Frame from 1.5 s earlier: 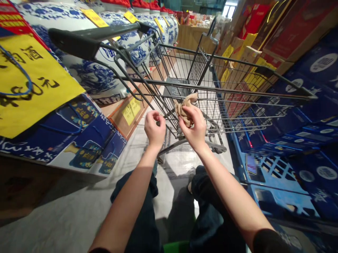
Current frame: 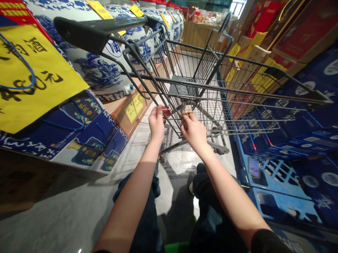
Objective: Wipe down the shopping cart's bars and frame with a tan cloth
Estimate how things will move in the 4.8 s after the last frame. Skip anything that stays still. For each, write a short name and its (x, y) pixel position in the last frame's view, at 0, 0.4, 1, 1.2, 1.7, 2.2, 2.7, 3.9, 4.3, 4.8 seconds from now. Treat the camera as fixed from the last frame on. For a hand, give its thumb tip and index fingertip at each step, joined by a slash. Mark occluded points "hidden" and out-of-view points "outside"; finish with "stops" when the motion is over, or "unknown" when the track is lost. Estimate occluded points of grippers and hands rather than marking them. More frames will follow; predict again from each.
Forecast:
tan cloth: (187, 110) (186, 111) (187, 112) (182, 103) (183, 103) (183, 103) (187, 116) (191, 109) (190, 108) (188, 104)
left hand: (160, 105)/(164, 109) (160, 105)/(164, 109) (171, 111)/(167, 111) stops
right hand: (183, 124)/(181, 116) (182, 125)/(180, 114) (182, 124)/(181, 114) (178, 120)/(177, 108) (178, 120)/(176, 106) (178, 120)/(176, 106) (185, 129)/(182, 116) (190, 122)/(187, 112) (186, 118)/(184, 109) (183, 115)/(181, 105)

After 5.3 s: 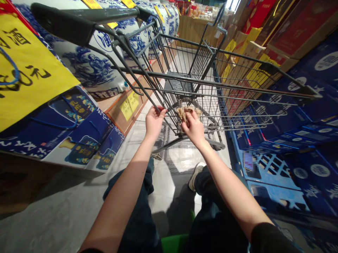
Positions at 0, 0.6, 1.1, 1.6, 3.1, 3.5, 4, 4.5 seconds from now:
tan cloth: (188, 112) (188, 111) (182, 98) (185, 109) (189, 115) (187, 103) (186, 103) (188, 111)
right hand: (183, 122)/(183, 113) (184, 119)/(182, 111) (179, 110)/(176, 98) (183, 119)/(181, 108) (189, 127)/(186, 118) (190, 114)/(189, 100) (187, 114)/(184, 102) (188, 118)/(186, 110)

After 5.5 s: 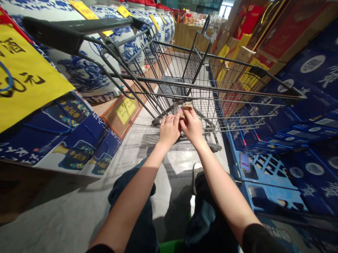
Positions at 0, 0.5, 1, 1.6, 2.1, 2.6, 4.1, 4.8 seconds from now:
tan cloth: (185, 110) (186, 118) (186, 119) (189, 116) (187, 113) (188, 106) stops
left hand: (179, 123)/(180, 111) (179, 126)/(181, 113) (176, 128)/(181, 121) (178, 127)/(181, 126) stops
right hand: (183, 120)/(180, 110) (186, 124)/(183, 115) (187, 125)/(183, 117) (188, 126)/(183, 123) (185, 120)/(181, 117) (184, 115)/(180, 111) (190, 112)/(187, 104) (190, 115)/(185, 107)

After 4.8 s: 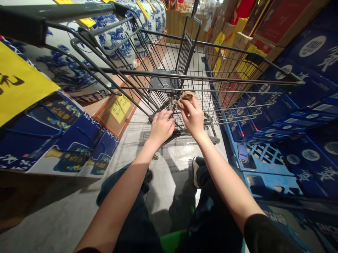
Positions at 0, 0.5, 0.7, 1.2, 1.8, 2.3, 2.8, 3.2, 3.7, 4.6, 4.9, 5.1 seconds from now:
tan cloth: (184, 100) (185, 103) (184, 100) (184, 94) (184, 98) (186, 109) (186, 109) (184, 102) (190, 97) (191, 100) (193, 110) (190, 100)
right hand: (184, 109)/(179, 102) (183, 108)/(180, 103) (184, 109)/(180, 102) (182, 102)/(176, 94) (183, 106)/(179, 98) (185, 113)/(181, 107) (185, 116)/(181, 110) (183, 111)/(179, 105) (191, 106)/(187, 97) (190, 106)/(188, 101) (192, 115)/(191, 112) (191, 108)/(187, 101)

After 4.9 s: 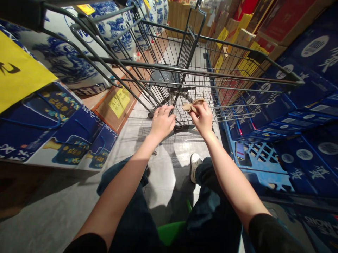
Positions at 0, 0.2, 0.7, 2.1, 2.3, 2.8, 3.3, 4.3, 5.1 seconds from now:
tan cloth: (193, 106) (191, 96) (192, 104) (191, 93) (191, 103) stops
right hand: (192, 111)/(191, 108) (191, 104)/(188, 97) (192, 109)/(190, 105) (191, 102)/(188, 94) (190, 108)/(189, 105) stops

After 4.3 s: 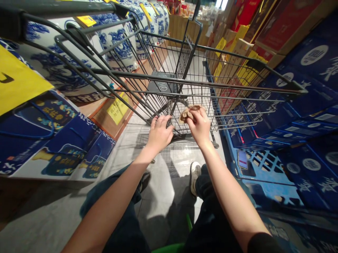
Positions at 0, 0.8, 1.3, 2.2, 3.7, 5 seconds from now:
tan cloth: (189, 113) (189, 114) (196, 114) (202, 111) (204, 109) (201, 114)
right hand: (190, 116)/(187, 112) (190, 117)/(187, 113) (195, 118)/(192, 110) (197, 118)/(195, 106) (201, 111)/(197, 106) (195, 118)/(195, 112)

